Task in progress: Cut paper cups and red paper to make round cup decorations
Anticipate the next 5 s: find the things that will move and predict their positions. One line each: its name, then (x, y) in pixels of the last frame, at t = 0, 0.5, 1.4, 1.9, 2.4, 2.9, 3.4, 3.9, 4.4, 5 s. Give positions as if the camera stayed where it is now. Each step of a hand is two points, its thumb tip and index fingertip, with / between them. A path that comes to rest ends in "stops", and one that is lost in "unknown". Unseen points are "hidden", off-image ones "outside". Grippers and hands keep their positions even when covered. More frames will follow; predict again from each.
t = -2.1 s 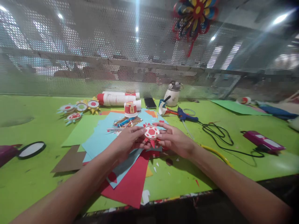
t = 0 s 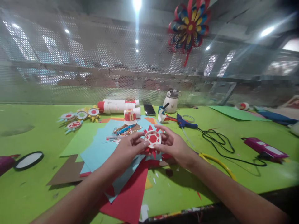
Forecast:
red and white paper cup flower decoration: (153, 139) (155, 139) (157, 144) (159, 146) (155, 143) (152, 149) (153, 149) (154, 145) stops
left hand: (153, 143)/(152, 135) (154, 144)/(152, 133) (157, 148)/(156, 138) (157, 151)/(156, 141) (154, 147)/(150, 138) (148, 136)/(152, 143) (150, 137)/(151, 145) (148, 138)/(152, 143) (152, 149)/(154, 148) (152, 148)/(154, 143)
right hand: (155, 147)/(155, 127) (157, 148)/(157, 125) (161, 133)/(160, 139) (162, 137)/(164, 140) (159, 136)/(159, 142) (155, 146)/(156, 148) (155, 145)/(157, 148) (157, 140)/(157, 144) (160, 136)/(160, 145) (159, 135)/(158, 141)

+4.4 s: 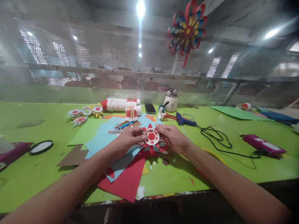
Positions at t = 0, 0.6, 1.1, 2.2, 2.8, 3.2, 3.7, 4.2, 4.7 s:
red and white paper cup flower decoration: (151, 136) (152, 136) (148, 131) (149, 133) (150, 132) (150, 132) (153, 143) (154, 147) (148, 135)
left hand: (149, 137)/(151, 137) (149, 137)/(151, 134) (145, 132)/(146, 131) (146, 134)/(148, 134) (150, 142)/(150, 125) (148, 135)/(152, 125) (154, 141)/(155, 141) (154, 144)/(155, 145) (148, 133)/(148, 131)
right hand: (156, 126)/(157, 135) (156, 126)/(155, 132) (151, 140)/(153, 142) (152, 131)/(151, 134) (155, 129)/(155, 135) (154, 130)/(154, 134) (154, 131)/(156, 135) (154, 131)/(158, 134) (160, 121)/(159, 128)

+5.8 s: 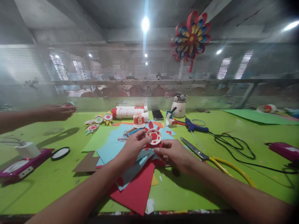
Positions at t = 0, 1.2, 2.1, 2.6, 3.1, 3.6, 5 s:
red and white paper cup flower decoration: (154, 136) (154, 137) (154, 137) (156, 140) (161, 148) (161, 147) (162, 131)
left hand: (155, 136)/(154, 135) (155, 137)/(152, 134) (154, 137)/(155, 133) (155, 140)/(156, 136) (161, 148)/(162, 145) (160, 146)/(159, 142) (162, 132)/(159, 132)
right hand: (153, 150)/(157, 153) (154, 149)/(156, 153) (153, 149)/(156, 152) (166, 130)/(168, 138) (163, 136)/(165, 140) (165, 132)/(166, 137) (163, 143)/(167, 144)

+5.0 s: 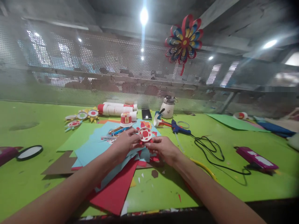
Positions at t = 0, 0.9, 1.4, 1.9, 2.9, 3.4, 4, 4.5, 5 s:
red and white paper cup flower decoration: (145, 134) (144, 137) (144, 137) (140, 135) (71, 113) (56, 125) stops
left hand: (145, 135)/(143, 134) (144, 137)/(145, 133) (143, 138)/(145, 133) (138, 136)/(140, 130) (64, 109)/(61, 109) (61, 113)/(59, 111) (156, 152)/(156, 155) (152, 152)/(157, 144) (120, 122)/(119, 117)
right hand: (144, 146)/(149, 147) (141, 146)/(146, 150) (141, 146)/(146, 150) (140, 152)/(143, 155) (146, 143)/(147, 148) (146, 143)/(146, 148) (143, 156)/(140, 151) (146, 148)/(145, 140) (143, 144)/(151, 156)

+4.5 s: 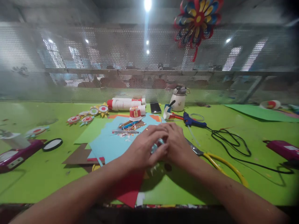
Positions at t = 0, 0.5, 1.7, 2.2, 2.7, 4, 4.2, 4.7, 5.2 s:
short stack of red and white paper cups: (140, 110) (140, 110) (140, 110) (142, 107) (143, 105) (141, 118) (141, 119) (145, 123) (147, 123)
left hand: (164, 144)/(170, 136) (128, 115)/(127, 110) (151, 147)/(150, 149) (151, 146)/(150, 148) (148, 136)/(149, 140) (135, 113)/(139, 110) (136, 113)/(141, 114) stops
right hand: (157, 141)/(155, 132) (154, 137)/(163, 149) (150, 101)/(151, 98) unknown

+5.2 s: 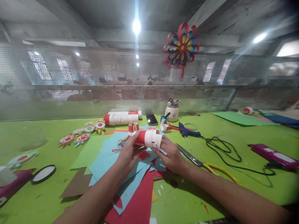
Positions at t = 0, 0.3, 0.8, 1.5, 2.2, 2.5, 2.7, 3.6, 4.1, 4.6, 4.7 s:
single red and white paper cup: hidden hidden hidden hidden hidden hidden hidden hidden (161, 135) (165, 129) (166, 129)
left hand: (139, 132)/(144, 132) (141, 132)/(145, 132) (143, 134)/(147, 134) (144, 135)/(148, 137) (145, 135)/(149, 138) (145, 135)/(147, 136) (148, 137)/(147, 135) (154, 152)/(152, 138) (149, 150)/(149, 133) (144, 133)/(149, 137) (143, 133)/(148, 137)
right hand: (155, 149)/(148, 146) (156, 145)/(153, 143) (158, 141)/(158, 148) (159, 142)/(160, 148) (159, 143)/(162, 149) (159, 142)/(162, 150) (159, 142)/(162, 149) (158, 142)/(158, 147) (163, 135)/(159, 136) (171, 127)/(168, 129) (171, 127)/(168, 128)

